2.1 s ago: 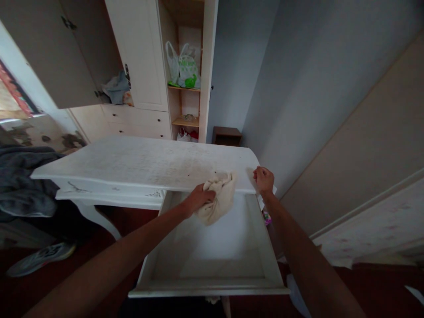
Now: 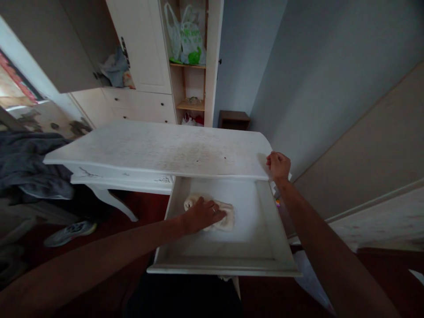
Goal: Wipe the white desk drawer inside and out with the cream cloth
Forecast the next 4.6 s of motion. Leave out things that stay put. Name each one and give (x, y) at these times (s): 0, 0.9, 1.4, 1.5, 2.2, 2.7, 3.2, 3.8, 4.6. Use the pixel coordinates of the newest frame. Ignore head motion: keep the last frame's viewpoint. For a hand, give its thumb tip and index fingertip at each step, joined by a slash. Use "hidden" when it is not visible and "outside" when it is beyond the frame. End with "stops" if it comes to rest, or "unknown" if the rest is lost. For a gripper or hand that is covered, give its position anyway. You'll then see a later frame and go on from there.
cream cloth: (216, 215) (207, 208) (204, 240) (206, 240) (257, 246) (244, 243) (187, 193) (177, 214) (172, 182)
left hand: (211, 215)/(224, 214) (189, 216)/(200, 204) (190, 250)/(198, 236) (193, 250)/(200, 237) (263, 260)/(266, 249) (248, 253)/(256, 253) (174, 197)/(194, 190) (155, 223)/(179, 206) (195, 192)/(194, 197)

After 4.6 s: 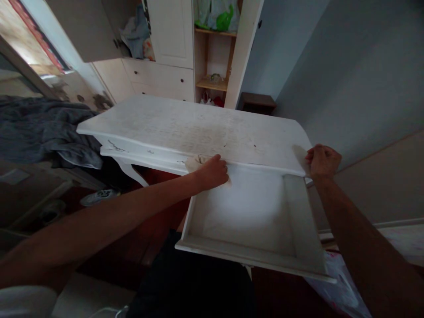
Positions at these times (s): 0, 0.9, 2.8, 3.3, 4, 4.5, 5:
cream cloth: (197, 164) hidden (192, 172) (188, 175) (182, 216) (181, 217) (173, 232)

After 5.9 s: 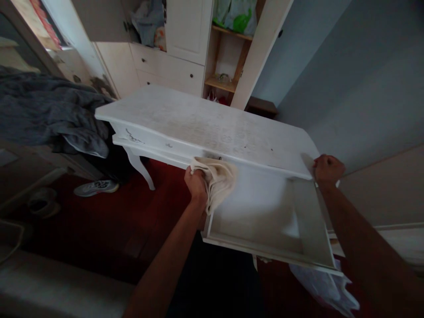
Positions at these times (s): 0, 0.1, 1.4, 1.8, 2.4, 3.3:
cream cloth: (217, 181) (217, 168) hidden (218, 196) (271, 238) (307, 215)
left hand: (202, 169)/(200, 168) (206, 162)/(203, 160) unknown
right hand: (323, 159)/(315, 161) (323, 159)/(314, 161) (317, 157)/(314, 163) (292, 206)/(282, 206) (296, 232)/(291, 196) (309, 233)/(307, 212)

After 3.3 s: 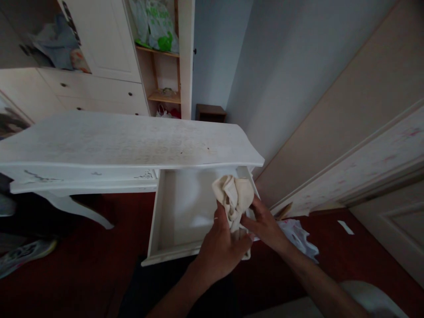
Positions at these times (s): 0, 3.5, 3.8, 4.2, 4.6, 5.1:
cream cloth: (233, 200) (272, 239) (260, 248) (265, 240) (258, 225) (252, 193)
white desk drawer: (200, 214) (191, 211) (201, 208) (206, 196) (206, 184) (204, 178)
left hand: (251, 236)/(228, 197) (210, 252)/(209, 255) (220, 239)/(216, 248) (222, 218)/(218, 228) (217, 191)/(216, 199) (212, 173)/(213, 182)
right hand: (236, 215)/(234, 197) (271, 242)/(267, 237) (265, 247)/(262, 240) (271, 242)/(274, 245) (263, 228)/(267, 230) (254, 191)/(262, 185)

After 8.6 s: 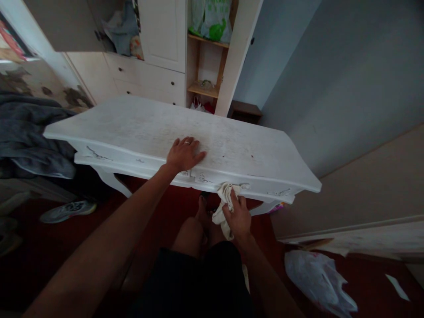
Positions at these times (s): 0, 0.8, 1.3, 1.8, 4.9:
cream cloth: (225, 208) (230, 218) (267, 129) (246, 146) (259, 148)
left hand: (204, 152)/(198, 144) (203, 153)/(198, 144) (203, 152)/(198, 144) (202, 152)/(198, 144) (178, 124)/(184, 131)
right hand: (227, 204)/(230, 189) (230, 201)/(226, 190) (274, 145)/(268, 127) (255, 149)/(257, 137) unknown

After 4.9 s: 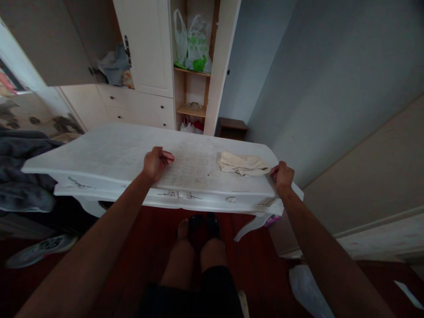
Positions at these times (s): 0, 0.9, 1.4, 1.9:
left hand: (163, 149)/(168, 155) (163, 149)/(169, 155) (160, 155)/(166, 164) (226, 201)/(225, 206)

